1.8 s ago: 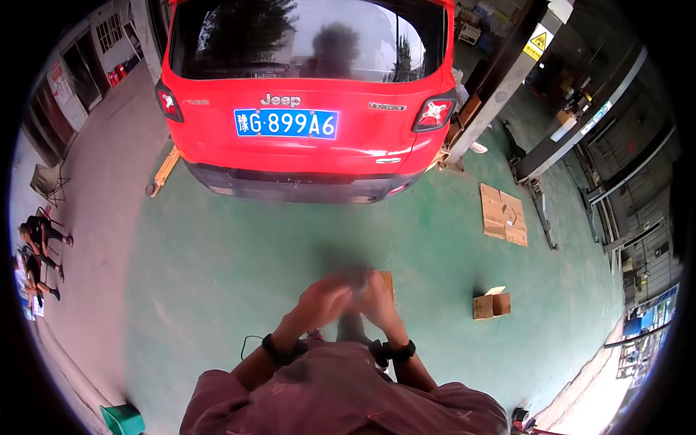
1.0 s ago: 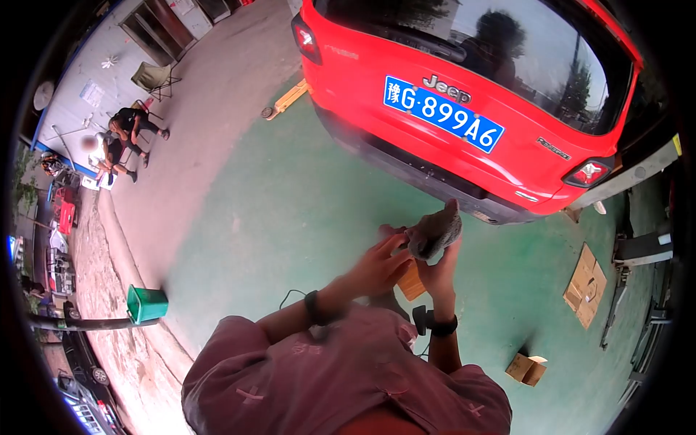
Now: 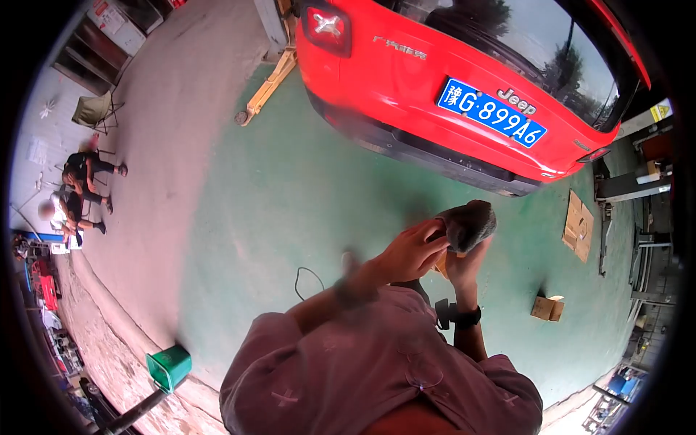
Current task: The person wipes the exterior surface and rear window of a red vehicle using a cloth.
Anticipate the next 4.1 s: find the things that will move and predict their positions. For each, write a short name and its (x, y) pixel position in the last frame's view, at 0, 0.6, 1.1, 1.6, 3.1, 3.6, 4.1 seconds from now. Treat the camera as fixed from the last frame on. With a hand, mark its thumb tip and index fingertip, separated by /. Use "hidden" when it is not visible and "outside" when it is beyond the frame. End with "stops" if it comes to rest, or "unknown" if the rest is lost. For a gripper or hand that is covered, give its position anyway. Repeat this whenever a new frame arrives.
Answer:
gray-blue microfiber cloth: (469, 225) (406, 177) (420, 139) (317, 122) (136, 163) (163, 155) (241, 195)
left hand: (442, 250)/(448, 241) (386, 213)/(395, 196) (396, 173)/(406, 154) (290, 160)/(303, 139) (125, 189)/(113, 170) (155, 146)/(150, 136) (219, 127)/(220, 123)
right hand: (446, 232)/(462, 214) (386, 192)/(405, 166) (397, 152)/(423, 128) (299, 134)/(317, 110) (147, 172)/(142, 157) (158, 159)/(164, 147) (233, 202)/(247, 191)

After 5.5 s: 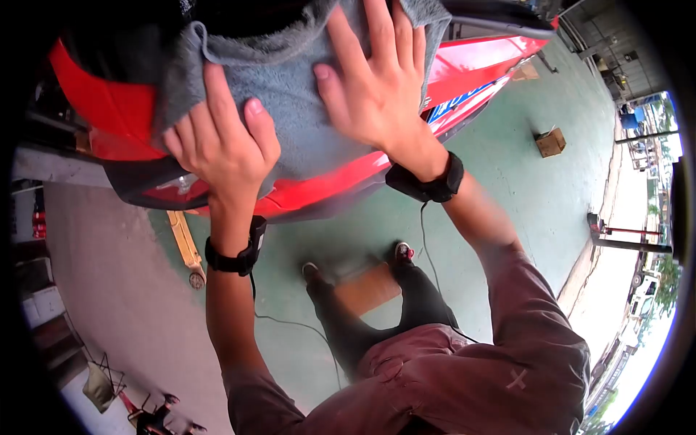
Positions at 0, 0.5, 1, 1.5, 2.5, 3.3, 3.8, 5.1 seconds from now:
gray-blue microfiber cloth: (296, 98) (320, 156) (330, 181) (336, 194) (336, 214) (381, 189) (372, 197) (359, 200)

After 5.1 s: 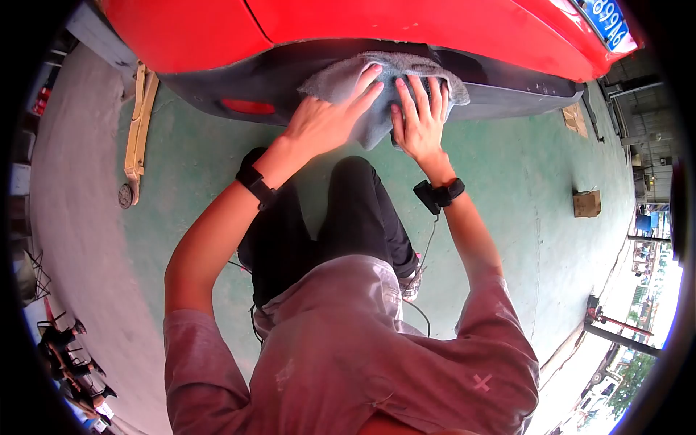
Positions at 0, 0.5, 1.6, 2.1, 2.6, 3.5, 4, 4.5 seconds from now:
gray-blue microfiber cloth: (383, 92) (386, 90) (382, 89) (386, 95) (366, 88) (369, 88) (382, 80) (343, 84)
left hand: (343, 110)/(371, 80) (369, 78)/(387, 53) (375, 83)/(390, 56) (391, 72)/(397, 47) (347, 76)/(343, 48) (332, 94)/(338, 58) (363, 92)/(372, 51) (311, 78)/(304, 48)
right hand: (398, 104)/(400, 80) (413, 66)/(417, 48) (415, 80)/(416, 58) (420, 69)/(422, 52) (391, 78)/(398, 53) (428, 69)/(435, 50) (423, 81)/(437, 57) (367, 80)/(373, 49)

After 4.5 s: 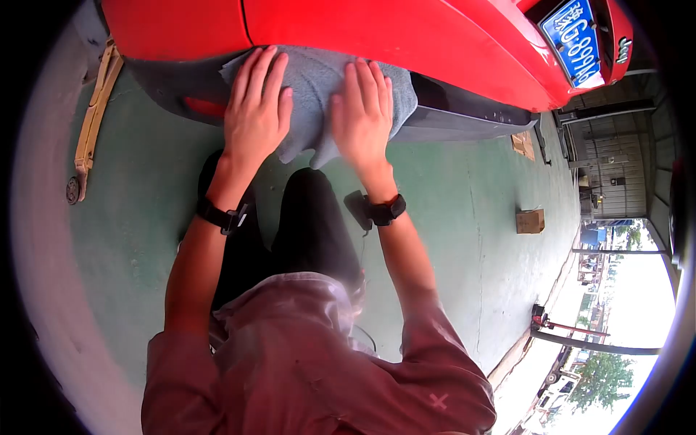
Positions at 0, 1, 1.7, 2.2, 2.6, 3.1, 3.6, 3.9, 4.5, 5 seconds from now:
gray-blue microfiber cloth: (315, 98) (390, 109) (301, 96) (287, 101) (329, 104) (340, 102) (330, 99) (339, 103) (371, 109) (307, 99)
left hand: (285, 88)/(285, 56) (364, 108)/(383, 78) (263, 88)/(264, 55) (246, 115)/(243, 75) (301, 104)/(307, 63) (309, 107)/(320, 72) (300, 90)/(302, 56) (286, 82)/(284, 50) (333, 94)/(347, 68) (251, 91)/(247, 62)
right hand: (339, 97)/(351, 67) (408, 109)/(426, 89) (323, 102)/(341, 68) (297, 104)/(314, 70) (350, 96)/(374, 68) (362, 104)/(375, 78) (337, 96)/(343, 68) (388, 111)/(396, 86) (422, 108)/(432, 89) (356, 102)/(364, 71)

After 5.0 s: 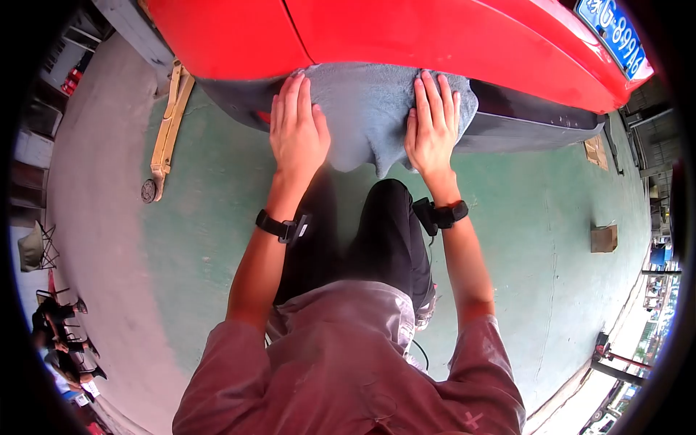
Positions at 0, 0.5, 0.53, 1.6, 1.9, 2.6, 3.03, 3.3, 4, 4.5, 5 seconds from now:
gray-blue microfiber cloth: (370, 111) (433, 112) (440, 112) (364, 116) (409, 121) (479, 121) (365, 122) (316, 116) (238, 109) (213, 102) (228, 108)
left hand: (317, 105)/(309, 79) (399, 117)/(402, 82) (407, 118)/(410, 84) (319, 112)/(304, 79) (385, 119)/(383, 79) (452, 132)/(470, 109) (342, 124)/(326, 92) (293, 110)/(266, 91) (229, 97)/(216, 91) (227, 113)/(237, 109) (262, 128)/(255, 117)
right hand: (418, 112)/(421, 81) (476, 110)/(482, 90) (483, 111)/(488, 91) (393, 106)/(404, 76) (423, 107)/(436, 81) (478, 128)/(494, 104) (382, 133)/(390, 96) (327, 120)/(318, 84) (233, 110)/(212, 98) (214, 99)/(196, 88) (231, 107)/(209, 97)

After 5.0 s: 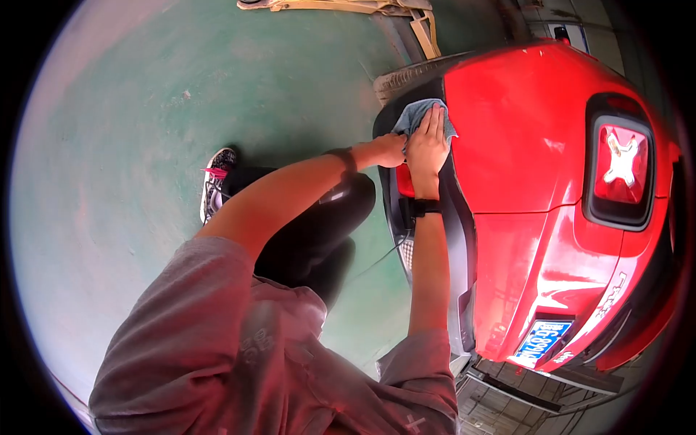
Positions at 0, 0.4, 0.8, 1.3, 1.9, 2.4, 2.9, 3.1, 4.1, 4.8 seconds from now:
gray-blue microfiber cloth: (416, 122) (436, 193) (448, 263) (438, 282) (442, 281) (432, 207) (410, 140) (407, 140) (424, 203) (453, 279)
left hand: (401, 156)/(403, 141) (410, 219)/(415, 206) (407, 280)/(427, 269) (418, 274)/(428, 267) (428, 263)/(424, 263) (478, 160)/(465, 153) (401, 93)/(395, 99) (394, 98)/(393, 106) (417, 170)/(413, 162) (459, 252)/(470, 248)
right hand: (423, 130)/(434, 110) (430, 204)/(450, 187) (453, 267)/(471, 254) (454, 281)/(473, 279) (452, 280)/(470, 274) (453, 209)/(470, 201) (416, 133)/(423, 123) (414, 129)/(417, 123) (436, 223)/(456, 207) (456, 292)/(475, 288)

